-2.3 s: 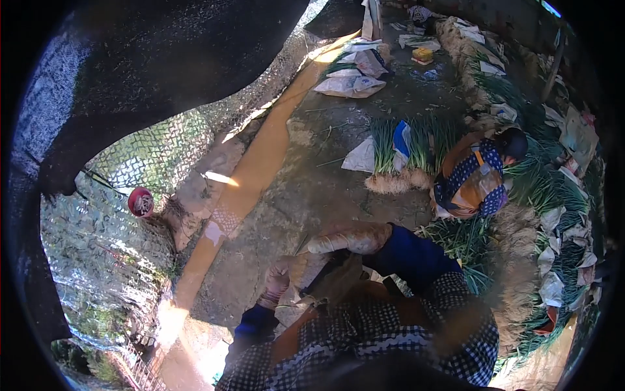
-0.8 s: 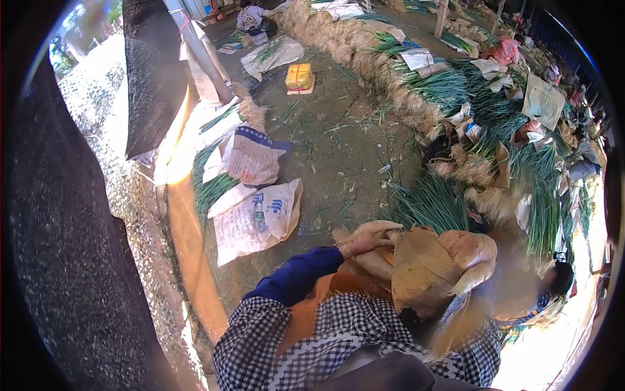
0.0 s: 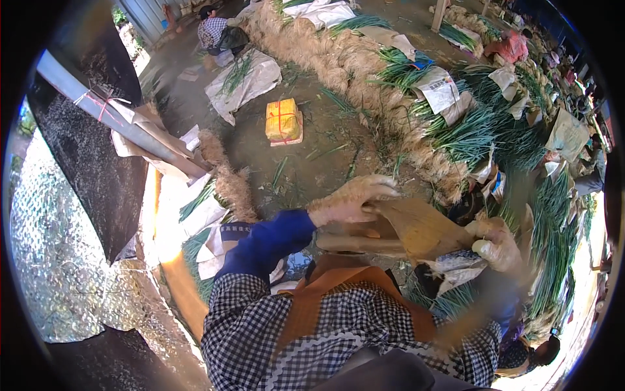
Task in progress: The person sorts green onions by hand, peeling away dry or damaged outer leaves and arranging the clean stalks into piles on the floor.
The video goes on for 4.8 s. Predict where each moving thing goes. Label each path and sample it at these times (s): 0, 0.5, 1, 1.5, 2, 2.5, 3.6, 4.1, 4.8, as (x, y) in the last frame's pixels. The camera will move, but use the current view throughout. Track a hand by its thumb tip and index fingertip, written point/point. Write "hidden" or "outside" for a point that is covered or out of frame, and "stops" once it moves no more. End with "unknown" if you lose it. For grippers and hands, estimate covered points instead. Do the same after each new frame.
large beige woven sack: (420, 230) (410, 180) (407, 180) (392, 265) (388, 192) (346, 133) (327, 148) (331, 153) (331, 153)
left hand: (386, 211)/(399, 187) (374, 163)/(379, 152) (408, 125)/(422, 104) (363, 171)/(362, 175) (320, 163)/(321, 163) (272, 145)/(272, 145) (268, 137)/(269, 134) (235, 101)/(234, 101) (302, 43)/(303, 44)
right hand: (468, 246)/(459, 241) (479, 119)/(473, 123) (424, 23)/(418, 50) (534, 314)/(550, 320) (457, 111)/(462, 101) (343, 80)/(345, 89) (277, 177)/(275, 184) (302, 174)/(306, 178) (349, 58)/(348, 64)

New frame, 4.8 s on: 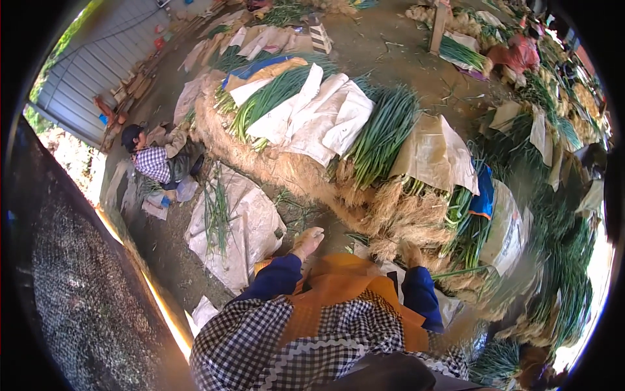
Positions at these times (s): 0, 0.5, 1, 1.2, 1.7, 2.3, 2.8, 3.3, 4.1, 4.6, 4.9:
plain white woven sack: (334, 119) (334, 119) (346, 111) (340, 102) (349, 106) (381, 92) (389, 98) hidden hidden hidden (360, 124)
large bundle of green onions: hidden hidden (308, 98) (308, 98) (308, 98) (333, 100) (335, 97) (343, 127) (332, 137) (317, 133) (329, 123)
left hand: (340, 231)/(339, 225) (287, 160)/(282, 157) (288, 119)/(289, 121) (299, 121)/(299, 126) (306, 126)/(310, 122) (309, 126)/(312, 119) (308, 120)/(306, 114) (299, 134)/(298, 132) (307, 137)/(302, 134) (296, 137)/(296, 139) (303, 138)/(310, 144)
right hand: (419, 242)/(417, 243) (341, 189)/(338, 184) (368, 150)/(364, 150) (364, 149)/(367, 148) (360, 139)/(359, 136) (403, 138)/(400, 137) (414, 148)/(410, 146) unknown

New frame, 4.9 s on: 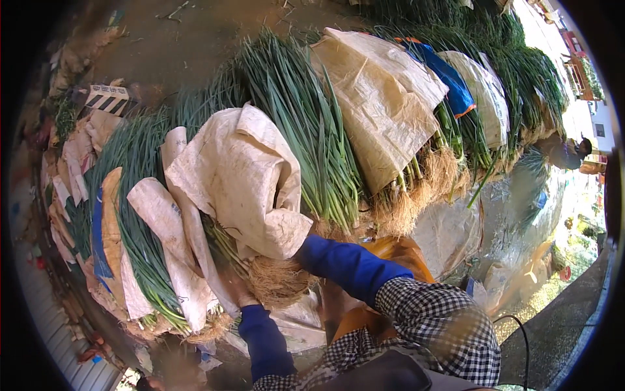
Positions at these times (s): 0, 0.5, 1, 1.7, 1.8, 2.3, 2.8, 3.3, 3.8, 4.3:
plain white woven sack: (244, 181) (368, 113) (399, 95) (475, 112) stops
large bundle of green onions: (229, 242) (406, 181) (395, 119) (442, 104) (442, 104) (442, 104) (442, 104) hidden hidden hidden
bunch of green onions: hidden (508, 108) (508, 108) (508, 108) (497, 105) (498, 107) (515, 102) (453, 106) (488, 101) (488, 101)
thick bundle of green onions: hidden hidden (428, 157) (428, 157) (428, 157) (428, 157) (428, 157) (428, 157) (436, 176) (437, 187)
left hand: (229, 274)/(238, 262) (382, 240)/(344, 229) (394, 187)/(376, 179) (499, 171)/(496, 167) (506, 159)/(503, 155) (504, 140)/(490, 131) (522, 140)/(507, 136) (457, 151)/(441, 145) (486, 152)/(477, 146) (480, 160)/(470, 158)

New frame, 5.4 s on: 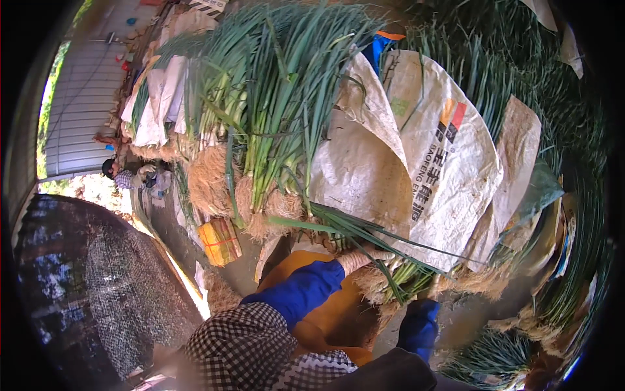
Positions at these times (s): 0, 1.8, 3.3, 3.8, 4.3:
white sack with red and black logo: (444, 156) (297, 142) hidden hidden hidden
folded tan sack: (506, 176) (189, 95) (166, 103) (166, 103) hidden
thick bundle of green onions: (410, 274) (229, 99) (181, 72) stops
green and white printed sack: (537, 195) (537, 195) (238, 164) (255, 179) (195, 110)
left hand: (393, 258)/(398, 249) (187, 158)/(192, 151) (184, 164)/(184, 140) (160, 196)/(166, 184) (72, 136)/(80, 121)
right hand: (439, 269)/(428, 264) (337, 219)/(345, 210) (132, 230)/(134, 217) (183, 207)/(195, 199) (269, 216)/(270, 198)

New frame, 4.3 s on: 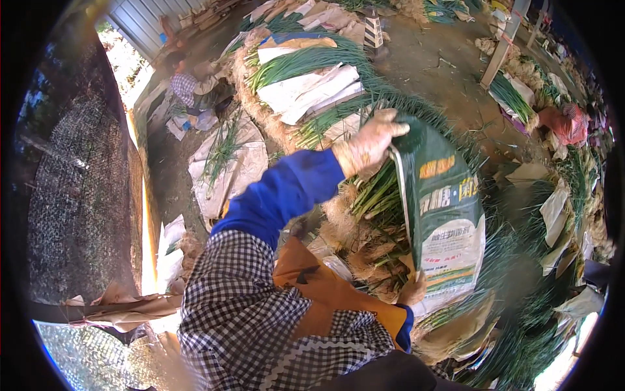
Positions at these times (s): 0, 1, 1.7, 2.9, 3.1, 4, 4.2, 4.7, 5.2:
green and white printed sack: (441, 210) (328, 81) (335, 105) (330, 109) stops
green onion stalks with roots: hidden hidden hidden (363, 230) (362, 212) (379, 214) (376, 219) (363, 233) (368, 215)
left hand: (408, 126)/(412, 121) (249, 77)/(250, 73) (320, 149)/(331, 140) (333, 245)/(338, 246) (322, 226)/(332, 225) (338, 223)/(348, 225) (332, 232)/(342, 228) (321, 250)/(326, 255) (329, 223)/(335, 229)
right hand: (415, 277)/(421, 269) (350, 147)/(347, 137) (333, 165)/(335, 164) (334, 248)/(336, 246) (322, 302)/(318, 301) (347, 272)/(351, 273) (351, 222)/(360, 231) (358, 235)/(350, 231) (323, 279)/(319, 277)

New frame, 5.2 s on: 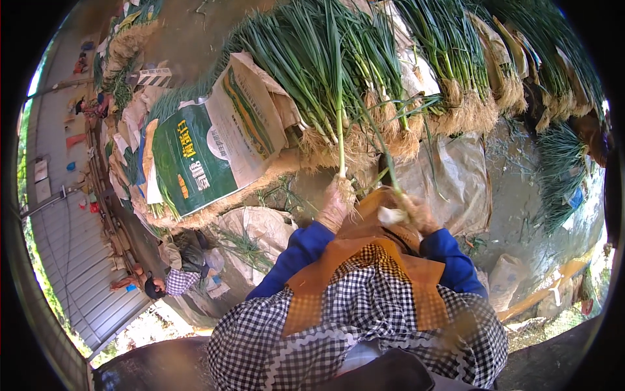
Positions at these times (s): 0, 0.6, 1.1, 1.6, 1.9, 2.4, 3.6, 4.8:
green onion stalks with roots: (340, 127) (282, 114) (309, 155) (309, 156) (314, 153) (327, 159) (324, 157) (328, 153)
left hand: (338, 174)/(346, 170) (314, 165)/(315, 161) (365, 184)/(361, 179) (363, 183)/(353, 183) (361, 182)/(358, 179) (351, 186)/(345, 179) (329, 178)/(334, 173) (326, 180)/(332, 179)
right hand: (399, 200)/(395, 202) (342, 108)/(352, 105) (359, 147)/(358, 147) (365, 150)/(370, 144) (360, 171)/(363, 169) (366, 146)/(364, 151) (388, 180)/(396, 170) (398, 188)/(392, 195)

